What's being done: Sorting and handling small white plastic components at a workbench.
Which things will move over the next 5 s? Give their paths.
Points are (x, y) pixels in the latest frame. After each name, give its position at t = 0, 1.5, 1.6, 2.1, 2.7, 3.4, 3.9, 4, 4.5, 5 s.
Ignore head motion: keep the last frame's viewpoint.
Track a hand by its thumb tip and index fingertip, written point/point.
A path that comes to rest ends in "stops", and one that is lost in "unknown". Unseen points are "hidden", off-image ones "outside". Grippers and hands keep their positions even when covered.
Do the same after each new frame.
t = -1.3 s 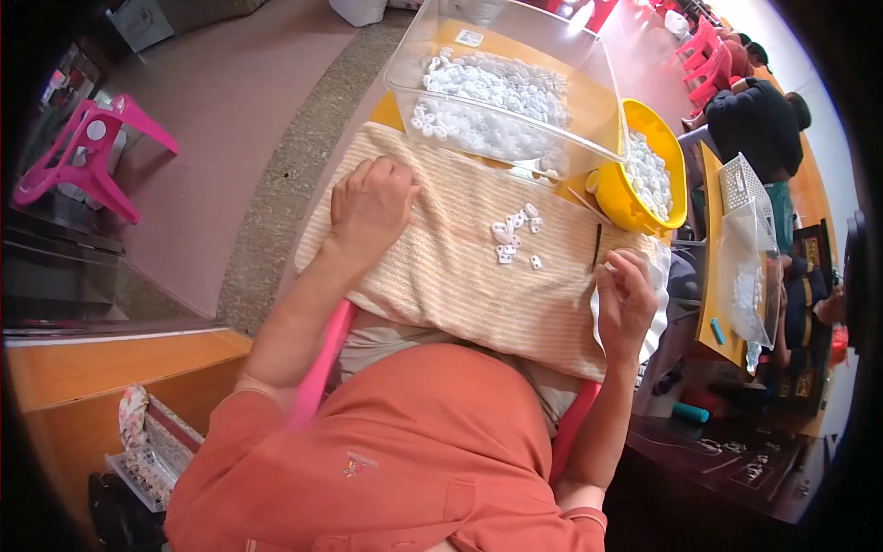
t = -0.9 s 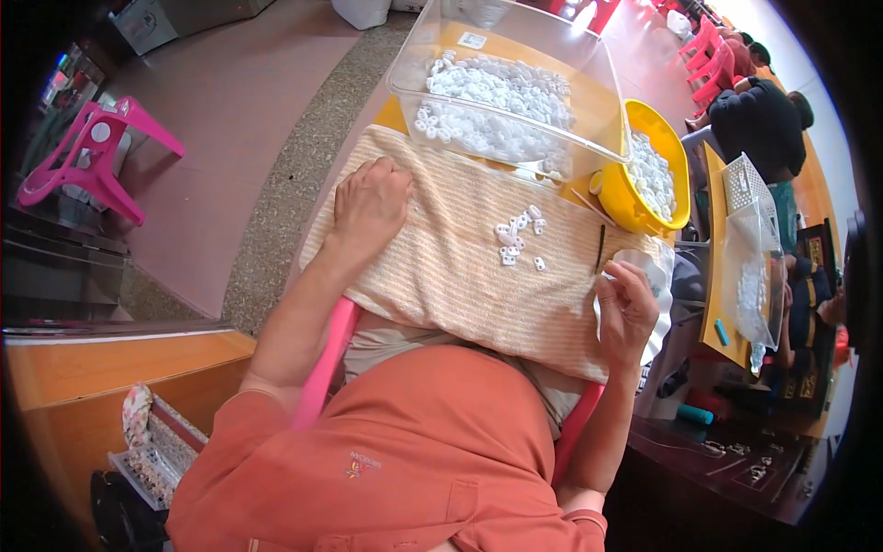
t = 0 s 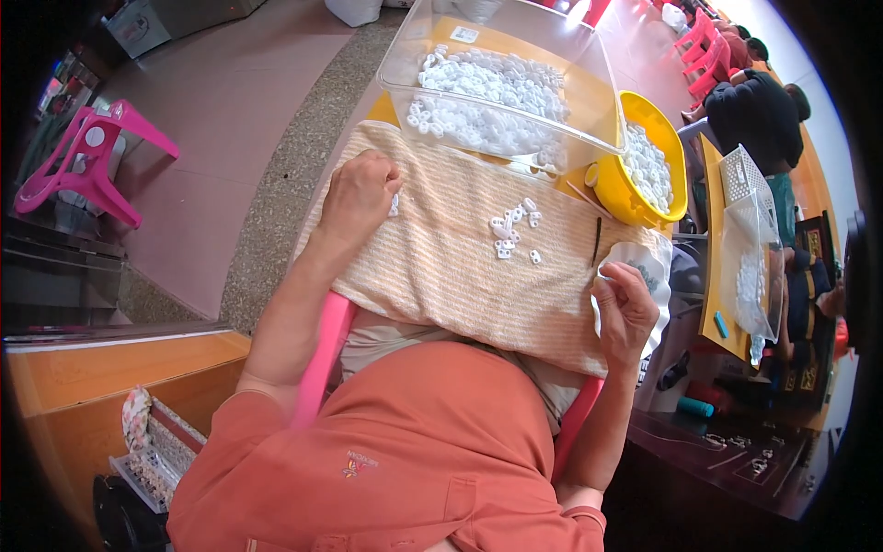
tiny gray component: hidden hidden hidden hidden hidden (613, 309) (613, 297) (575, 289) (536, 276) (532, 277)
left hand: (397, 180)/(391, 179) (449, 205)/(450, 196) (450, 208)/(453, 198) (467, 234)/(469, 227) (474, 250)/(476, 243) (481, 263)/(484, 256) (498, 262)/(500, 256) (518, 268)/(517, 264) (525, 283)/(532, 275) (520, 280)/(526, 274)
right hand: (601, 285)/(606, 271) (632, 313)/(639, 302) (626, 319)/(632, 308) (618, 323)/(621, 313) (618, 312)/(612, 307) (621, 318)/(619, 305) (613, 304)/(615, 296) (577, 296)/(580, 287) (539, 282)/(540, 273) (537, 284)/(533, 279)

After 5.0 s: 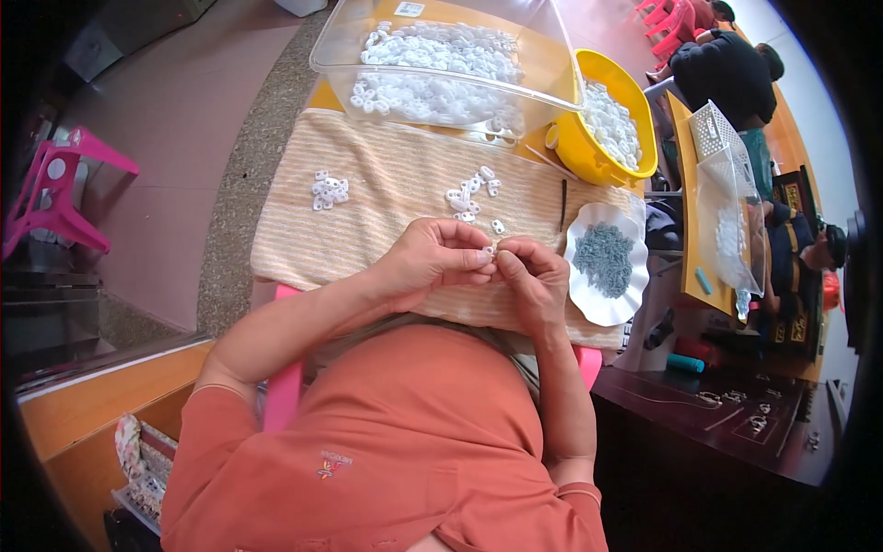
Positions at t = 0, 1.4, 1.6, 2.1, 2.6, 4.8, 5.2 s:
right hand: (503, 255)/(498, 251) (502, 256)/(496, 252) (503, 256)/(496, 252) (501, 257)/(495, 254) (496, 259)/(493, 256) (496, 261)/(492, 257) (522, 231)/(519, 224)

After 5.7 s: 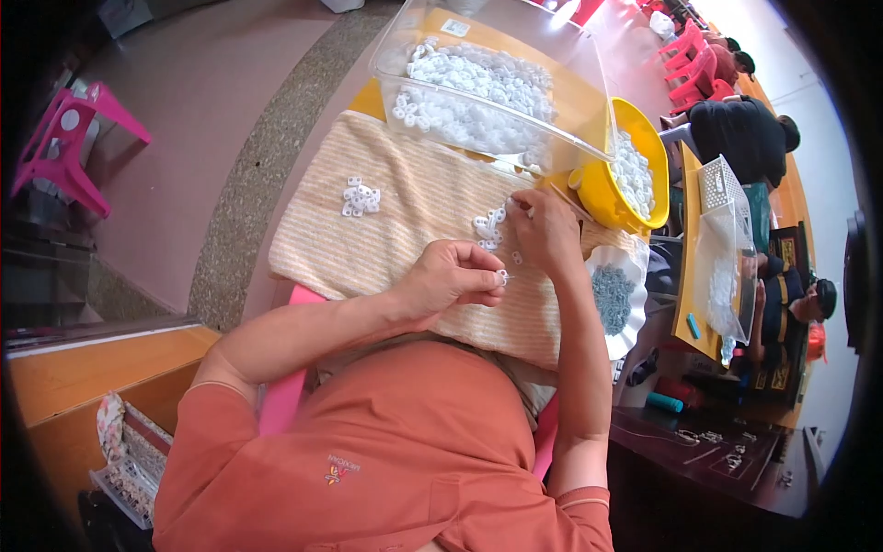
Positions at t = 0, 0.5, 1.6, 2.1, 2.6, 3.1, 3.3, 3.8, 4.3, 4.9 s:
white oval plastic housing: (524, 219) (530, 219) (536, 256) (532, 260) (525, 267) (516, 274) (516, 274) (514, 277) stops
right hand: (518, 208)/(524, 200) (537, 223)/(537, 217) (533, 262)/(534, 245) (529, 271)/(532, 245) (527, 272)/(524, 249) (518, 282)/(514, 259) stops

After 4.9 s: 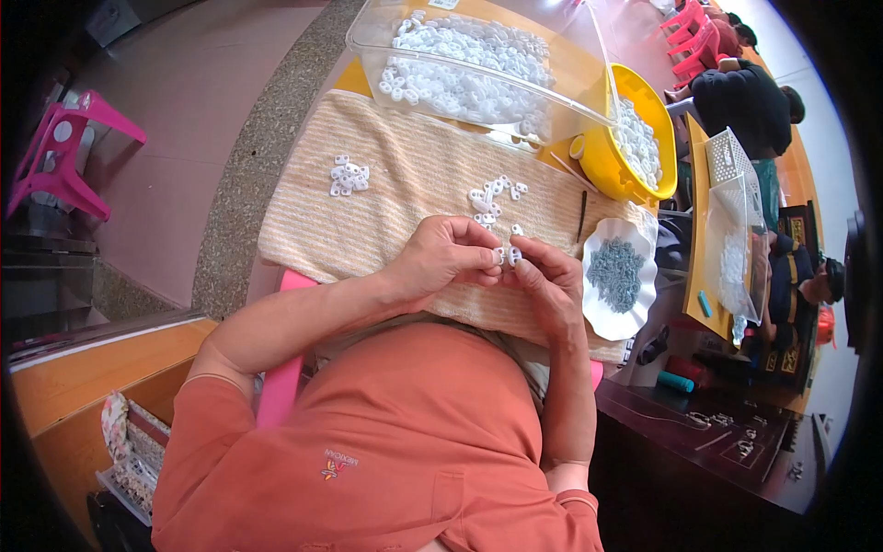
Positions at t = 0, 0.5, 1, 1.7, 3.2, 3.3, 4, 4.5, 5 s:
white oval plastic housing: (513, 257) (514, 256) (511, 258) (513, 258) (512, 263) (514, 263) (544, 243) (640, 201) (625, 214)
left hand: (495, 254)/(498, 247) (496, 254)/(498, 248) (496, 254)/(499, 249) (499, 257)/(502, 250) (507, 264)/(501, 265) (508, 263)/(503, 264) (505, 244)/(503, 252) (501, 242)/(500, 246) (499, 242)/(498, 245)
right hand: (518, 263)/(512, 239) (518, 263)/(512, 238) (516, 267)/(511, 243) (515, 268)/(513, 242) (510, 280)/(509, 249) (511, 278)/(510, 248) (545, 250)/(551, 238) (639, 203)/(641, 187) (625, 220)/(628, 207)

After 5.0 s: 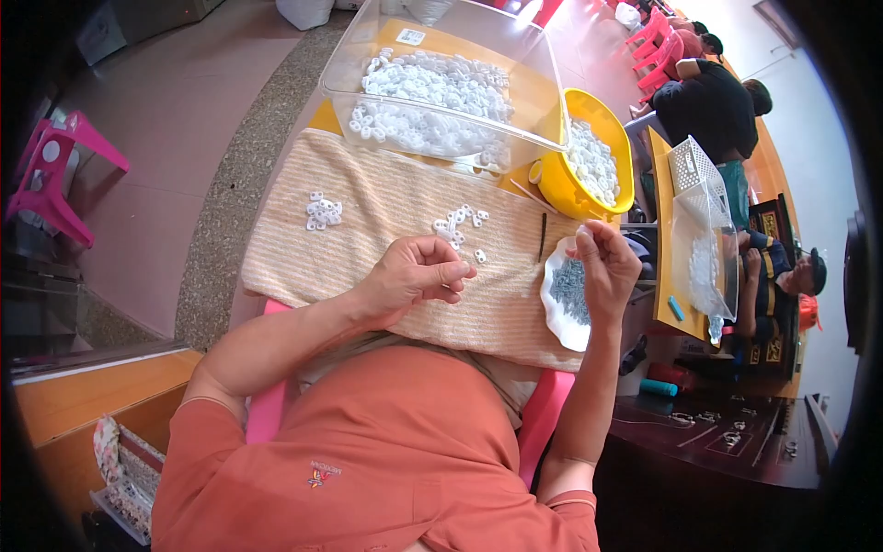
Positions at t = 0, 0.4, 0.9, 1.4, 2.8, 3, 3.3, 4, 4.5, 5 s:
left hand: (462, 266)/(461, 269) (460, 264)/(459, 267) (458, 257)/(456, 262) (448, 241)/(446, 245) (427, 212)/(425, 214) (429, 214)/(427, 216) (430, 216)/(427, 218) (436, 221)/(432, 223) (438, 227)/(437, 230) (441, 231)/(439, 234)
right hand: (583, 237)/(586, 224) (572, 240)/(574, 226) (579, 235)/(581, 222) (611, 187)/(625, 163) (447, 237)/(451, 226) (446, 235)/(450, 228) (451, 235)/(455, 228) (469, 249)/(465, 234) (474, 243)/(473, 237) (473, 257)/(468, 243)

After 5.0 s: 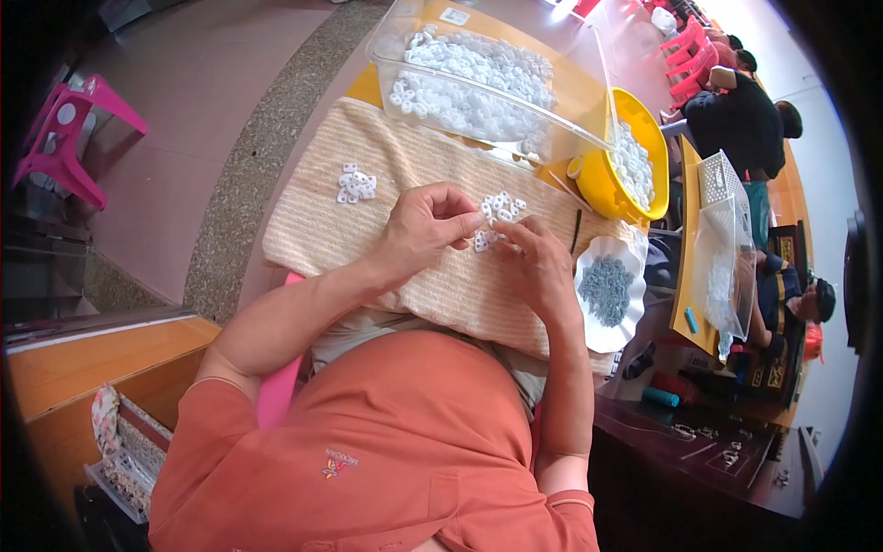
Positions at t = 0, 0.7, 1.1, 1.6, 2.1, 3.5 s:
small white plastic insert with holes: (494, 235) (492, 238) (496, 239) (497, 251) stops
left hand: (480, 217)/(476, 219) (489, 240)/(489, 234) (487, 242)/(492, 238) (490, 255)/(496, 247) stops
right hand: (508, 246)/(503, 232) (493, 248)/(488, 250) (497, 244)/(490, 251) (548, 290)/(553, 285) (597, 311)/(602, 300) (601, 307)/(603, 299)

